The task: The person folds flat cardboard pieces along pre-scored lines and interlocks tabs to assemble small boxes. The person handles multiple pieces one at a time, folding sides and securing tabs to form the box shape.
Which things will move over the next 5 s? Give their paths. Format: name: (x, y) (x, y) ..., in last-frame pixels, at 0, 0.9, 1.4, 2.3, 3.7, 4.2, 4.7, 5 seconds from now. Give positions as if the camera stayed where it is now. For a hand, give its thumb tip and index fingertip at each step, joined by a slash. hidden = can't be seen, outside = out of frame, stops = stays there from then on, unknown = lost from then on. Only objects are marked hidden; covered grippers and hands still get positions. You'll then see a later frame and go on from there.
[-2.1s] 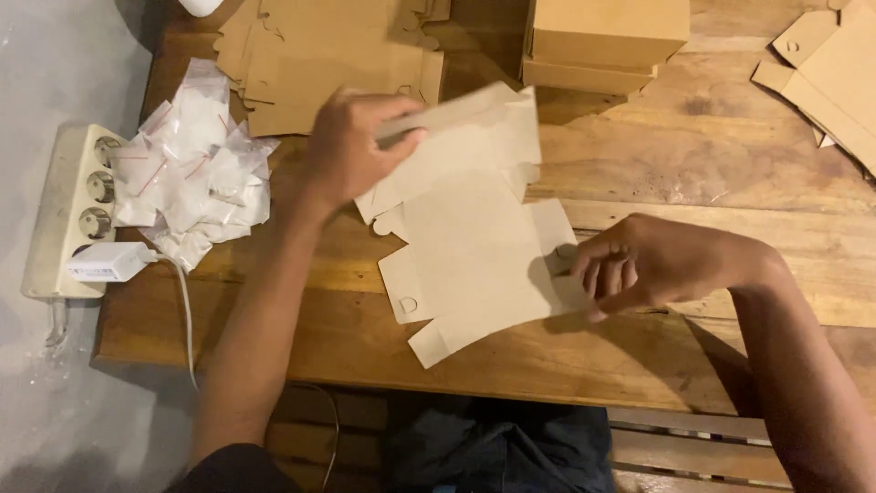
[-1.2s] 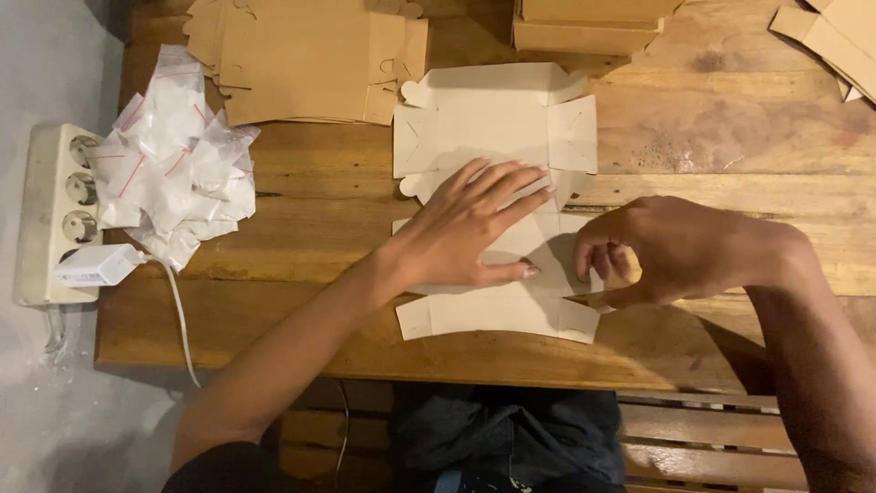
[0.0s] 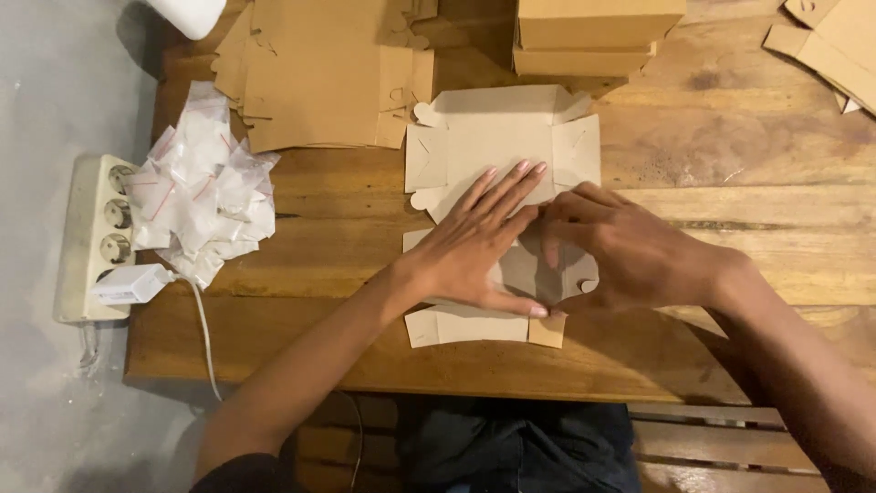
flat cardboard box blank with pale inner face: (498, 216) (493, 221) (490, 222) (489, 230) (514, 166) stops
left hand: (544, 317)/(556, 191) (536, 322)/(543, 178) (487, 165)/(455, 85) (487, 119)/(477, 117) (532, 261)/(524, 159) stops
right hand: (577, 313)/(552, 268) (549, 352)/(530, 192) (546, 352)/(521, 212) (536, 356)/(510, 210) (524, 310)/(527, 161) (532, 291)/(544, 143) (543, 275)/(561, 126) (528, 295)/(539, 144)

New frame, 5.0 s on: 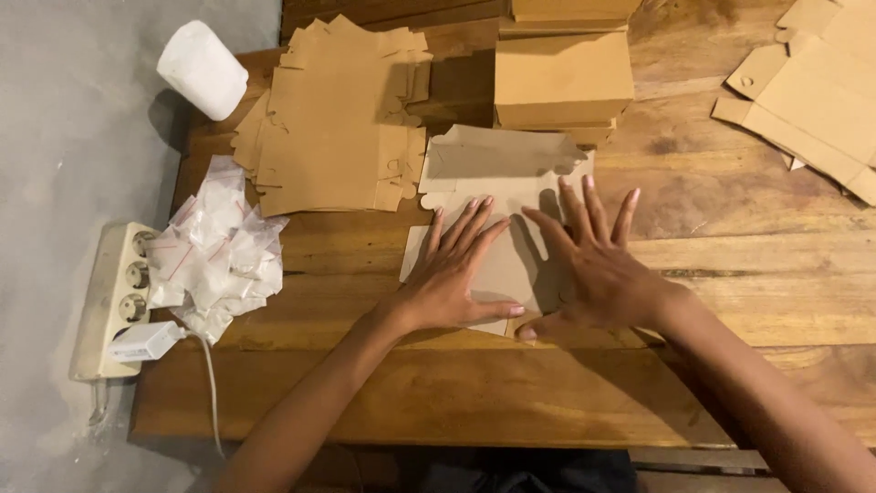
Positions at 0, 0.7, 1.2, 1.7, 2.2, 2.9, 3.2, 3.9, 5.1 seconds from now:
left hand: (520, 312)/(506, 219) (520, 314)/(508, 224) (521, 314)/(509, 224) (520, 313)/(508, 223) (520, 316)/(508, 224) (521, 316)/(509, 224) (520, 315)/(507, 223) (521, 315)/(511, 223) (400, 307)/(388, 292)
right hand: (519, 341)/(521, 202) (526, 334)/(528, 201) (536, 323)/(541, 196) (524, 333)/(523, 206) (527, 331)/(525, 205) (535, 319)/(535, 198) (510, 348)/(498, 222) (519, 344)/(505, 219) (491, 335)/(462, 279)

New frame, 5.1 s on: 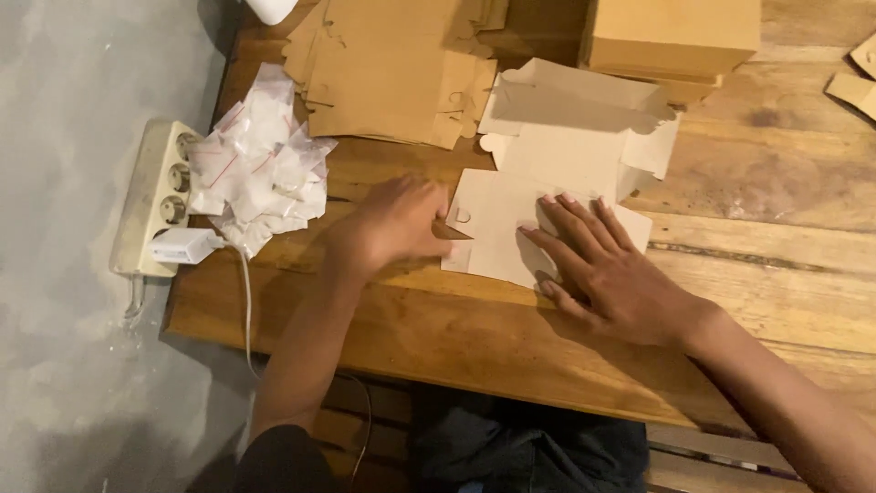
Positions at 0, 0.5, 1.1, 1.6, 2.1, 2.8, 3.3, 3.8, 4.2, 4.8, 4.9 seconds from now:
flat cardboard box blank with pale inner face: (558, 182) (553, 177) (556, 176) (554, 178) (557, 179) (556, 180) (561, 178) (564, 164) (561, 169) stops
left hand: (445, 248)/(434, 230) (452, 272)/(460, 249) (477, 242)/(484, 222) (471, 274)/(480, 215) (470, 265)/(480, 214) (468, 261)/(481, 211) (473, 263)/(484, 216) (475, 239)/(482, 206) (475, 260)/(484, 212) (474, 266)/(484, 210) (475, 256)/(482, 212)
right hand: (544, 288)/(521, 227) (541, 279)/(518, 223) (521, 305)/(486, 261) (520, 306)/(484, 264) (519, 308)/(484, 265) (522, 304)/(490, 261) (527, 298)/(495, 254) (527, 294)/(497, 247) (533, 294)/(502, 249) (508, 294)/(489, 247) (501, 293)/(478, 241)

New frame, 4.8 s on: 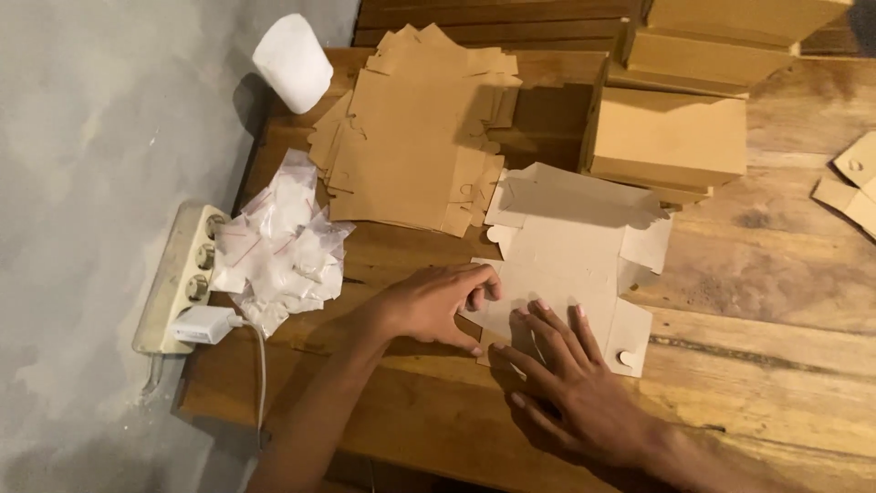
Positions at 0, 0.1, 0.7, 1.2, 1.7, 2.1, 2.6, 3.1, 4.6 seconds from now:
left hand: (480, 361)/(490, 304) (481, 351)/(487, 305) (484, 340)/(491, 307) (478, 364)/(490, 307) (482, 367)/(491, 306) (484, 359)/(490, 306) (468, 361)/(492, 328) (476, 350)/(471, 335) (572, 375)/(588, 335)
right hand: (513, 397)/(494, 347) (507, 394)/(484, 341) (486, 382)/(483, 309) (493, 386)/(490, 334) (491, 387)/(486, 332) (494, 385)/(489, 329) (568, 364)/(552, 356) (629, 424)/(601, 386) (622, 290)/(615, 283)

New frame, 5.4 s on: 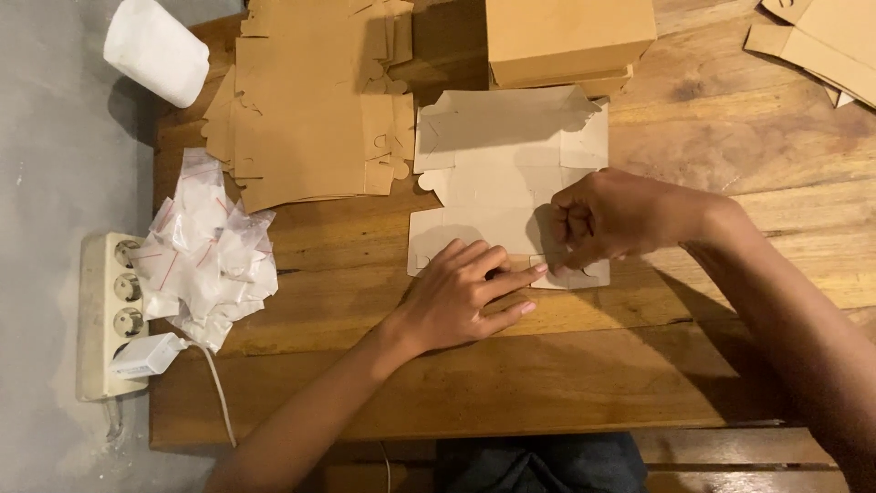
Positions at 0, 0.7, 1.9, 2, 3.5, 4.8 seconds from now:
right hand: (574, 271)/(575, 253) (568, 255)/(566, 254) (570, 293)/(567, 253) (569, 283)/(565, 253) (570, 260)/(572, 254) (574, 275)/(566, 245)

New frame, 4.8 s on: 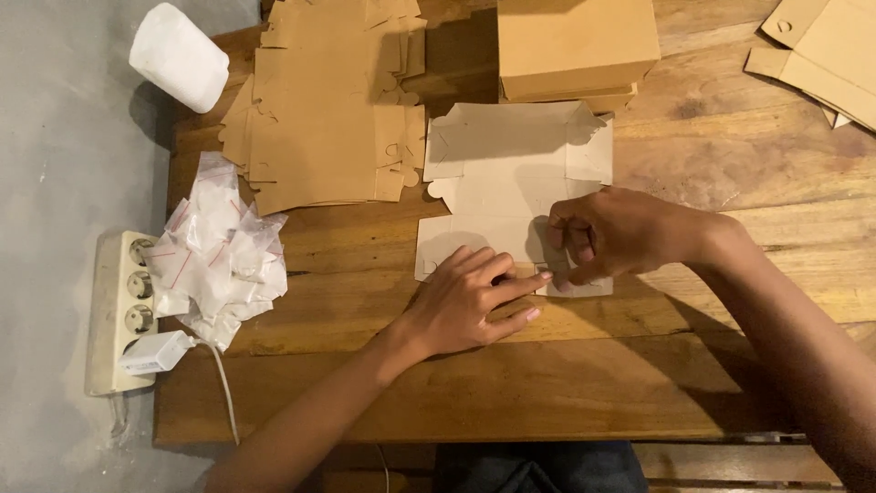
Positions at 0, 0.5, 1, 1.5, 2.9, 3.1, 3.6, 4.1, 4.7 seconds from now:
flat cardboard box blank with pale inner face: (516, 203) (516, 203) (516, 203) (516, 202) (516, 202) (516, 203) (515, 203) (513, 204) (514, 225)
left hand: (535, 311)/(543, 284) (534, 314)/(544, 283) (537, 310)/(546, 278) (536, 311)/(548, 279) (536, 311)/(547, 280) (535, 311)/(547, 279) (536, 312)/(545, 280) (492, 279)/(518, 248) (451, 272)/(451, 264)
right hand: (576, 282)/(569, 254) (572, 273)/(562, 256) (570, 273)/(568, 257) (573, 289)/(571, 258) (569, 274)/(568, 259) (565, 265)/(569, 260) (564, 295)/(570, 256) (561, 278)/(550, 267) (520, 271)/(469, 268)

